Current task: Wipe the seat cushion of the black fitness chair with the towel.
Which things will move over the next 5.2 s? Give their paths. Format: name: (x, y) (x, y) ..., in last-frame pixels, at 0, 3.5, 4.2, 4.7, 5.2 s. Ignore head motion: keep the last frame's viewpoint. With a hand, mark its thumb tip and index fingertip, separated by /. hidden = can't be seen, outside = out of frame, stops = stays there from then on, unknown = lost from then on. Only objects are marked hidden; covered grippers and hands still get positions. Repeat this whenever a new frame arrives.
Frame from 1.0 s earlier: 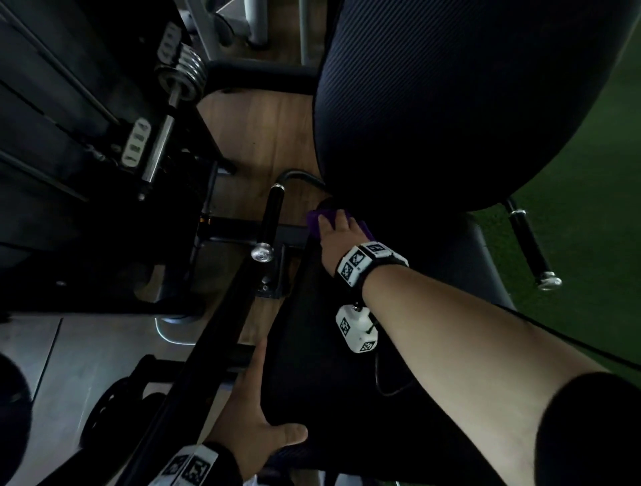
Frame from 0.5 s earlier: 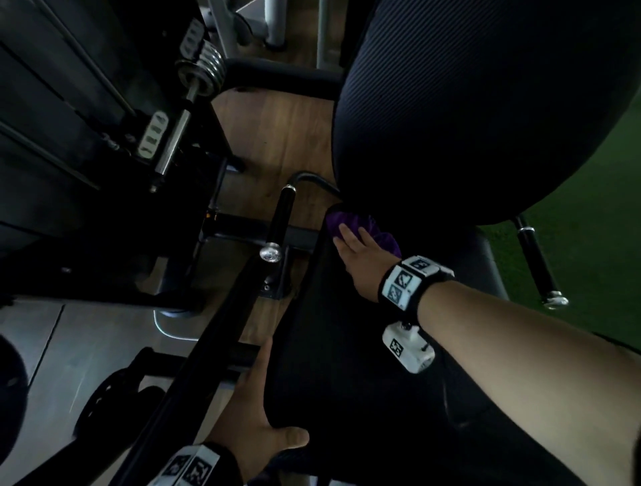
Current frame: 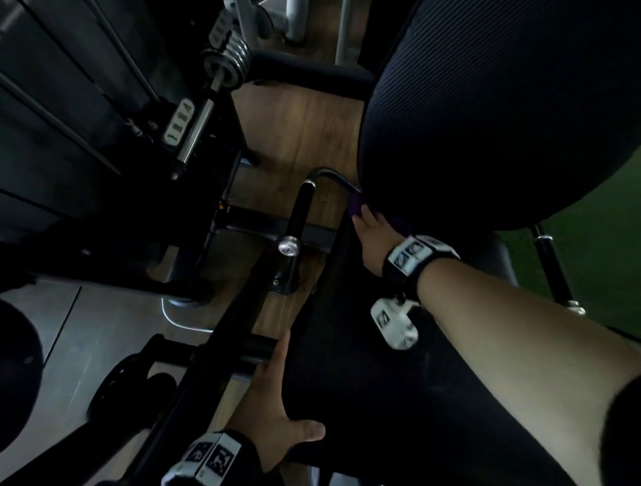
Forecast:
purple towel: (369, 210) (533, 309) (558, 363) (542, 433) (534, 441)
right hand: (371, 248)/(358, 214) (522, 313)/(527, 303) (556, 378)/(551, 360) (484, 473)/(491, 421) (470, 444)/(481, 401)

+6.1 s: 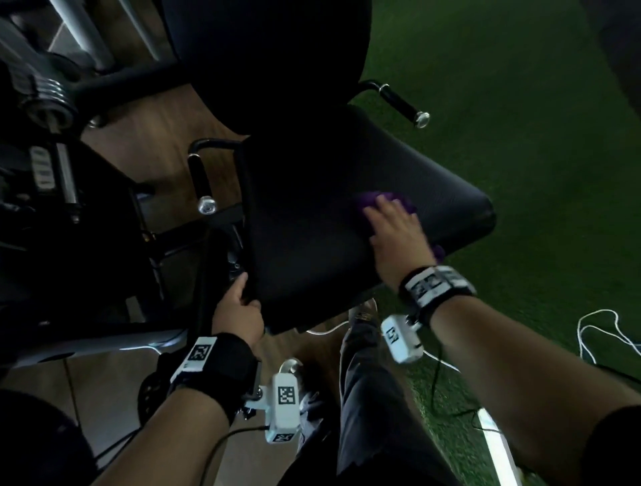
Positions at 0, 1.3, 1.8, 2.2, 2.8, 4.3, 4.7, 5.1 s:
purple towel: (391, 210) (419, 171) (252, 212) (235, 171) (237, 165) (334, 251) (327, 271) (377, 236)
left hand: (258, 304)/(248, 272) (297, 287)/(240, 273) (306, 286)/(235, 275) (301, 283)/(232, 271) (303, 287)/(232, 272) (261, 320)/(259, 304) (252, 312)/(259, 313) (249, 279)/(255, 275)
right hand: (377, 242)/(369, 209) (400, 199)/(394, 173) (276, 226)/(245, 217) (254, 172)/(229, 164) (261, 168)/(234, 157) (345, 293)/(316, 256) (312, 323)/(293, 284) (377, 270)/(368, 245)

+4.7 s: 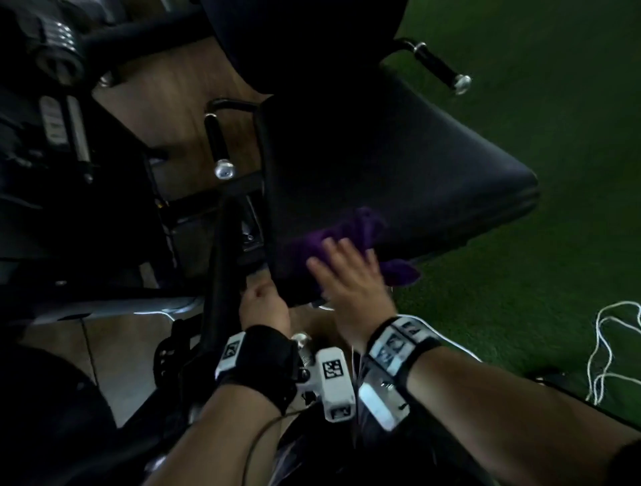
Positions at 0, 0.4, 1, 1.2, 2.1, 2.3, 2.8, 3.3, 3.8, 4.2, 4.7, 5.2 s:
purple towel: (351, 245) (407, 209) (378, 232) (483, 171) (461, 168) (458, 133) (392, 79) (365, 76) (308, 109) (375, 82) (286, 147) (430, 113)
left hand: (269, 283)/(277, 285) (268, 249)/(273, 245) (265, 248)/(265, 248) (263, 245)/(261, 248) (319, 253)/(269, 217) (323, 260)/(269, 216) (326, 254)/(263, 207) (328, 252)/(262, 203) (338, 237)/(270, 200) (320, 277)/(269, 231) (285, 276)/(269, 248) (285, 283)/(268, 250)
right hand: (332, 298)/(314, 256) (404, 246)/(395, 218) (379, 270)/(355, 247) (481, 208)/(469, 183) (439, 191)/(440, 160) (434, 155)/(442, 131) (378, 105)/(387, 80) (334, 107)/(348, 77) (284, 155)/(280, 125) (365, 108)/(359, 87) (272, 192)/(253, 170) (424, 143)/(410, 118)

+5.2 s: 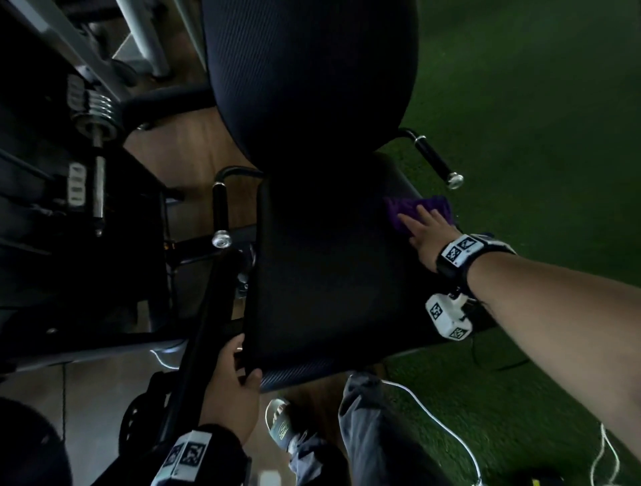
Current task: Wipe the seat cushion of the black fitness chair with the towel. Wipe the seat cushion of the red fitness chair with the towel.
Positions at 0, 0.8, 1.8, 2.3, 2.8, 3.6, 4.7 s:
purple towel: (419, 212) (328, 330) (323, 347) (483, 333) hidden hidden hidden
left hand: (256, 370)/(245, 333) (249, 363)/(243, 338) (249, 374)/(269, 383) (271, 434)/(275, 445) unknown
right hand: (412, 239)/(400, 212) (342, 381)/(305, 346) (335, 393)/(309, 362) (500, 353)/(510, 329) unknown

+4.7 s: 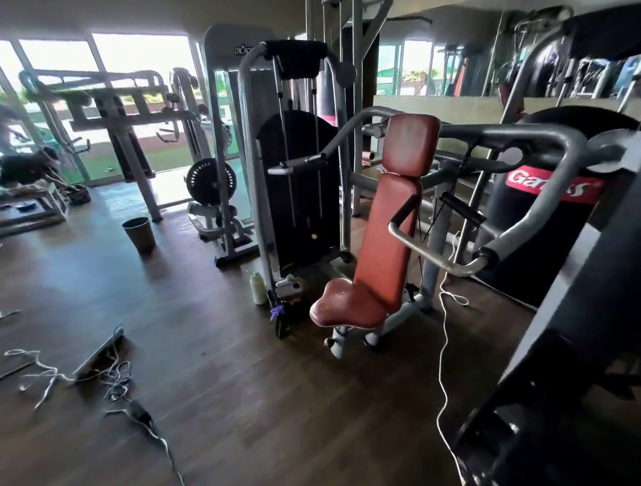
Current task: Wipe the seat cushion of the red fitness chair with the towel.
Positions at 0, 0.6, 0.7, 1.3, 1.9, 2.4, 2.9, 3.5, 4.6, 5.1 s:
purple towel: hidden hidden hidden hidden hidden hidden (324, 298) (349, 300) (342, 307) (338, 303)

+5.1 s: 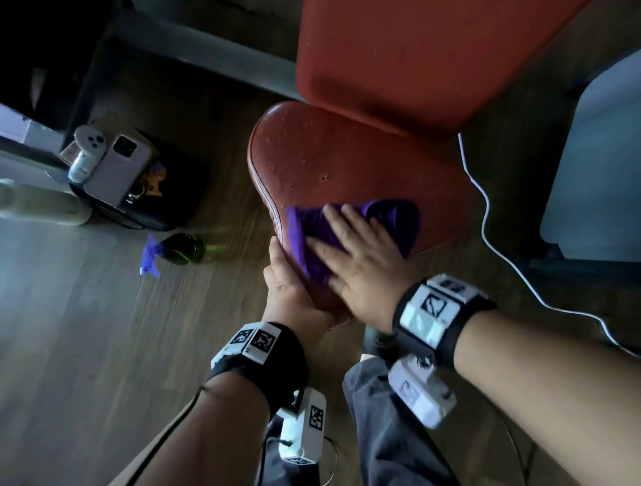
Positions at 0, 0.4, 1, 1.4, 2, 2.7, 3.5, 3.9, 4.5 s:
purple towel: (346, 233) (328, 148) (268, 121) (336, 211) (275, 109) (259, 131) (259, 148) (258, 143) (257, 139)
right hand: (328, 272)/(311, 233) (309, 183)/(295, 144) (264, 151)/(246, 123) (317, 256)/(307, 221) (285, 122)/(280, 94) (236, 152)/(244, 152) (252, 169)/(244, 138) (248, 145)/(242, 131) (241, 147)/(248, 132)

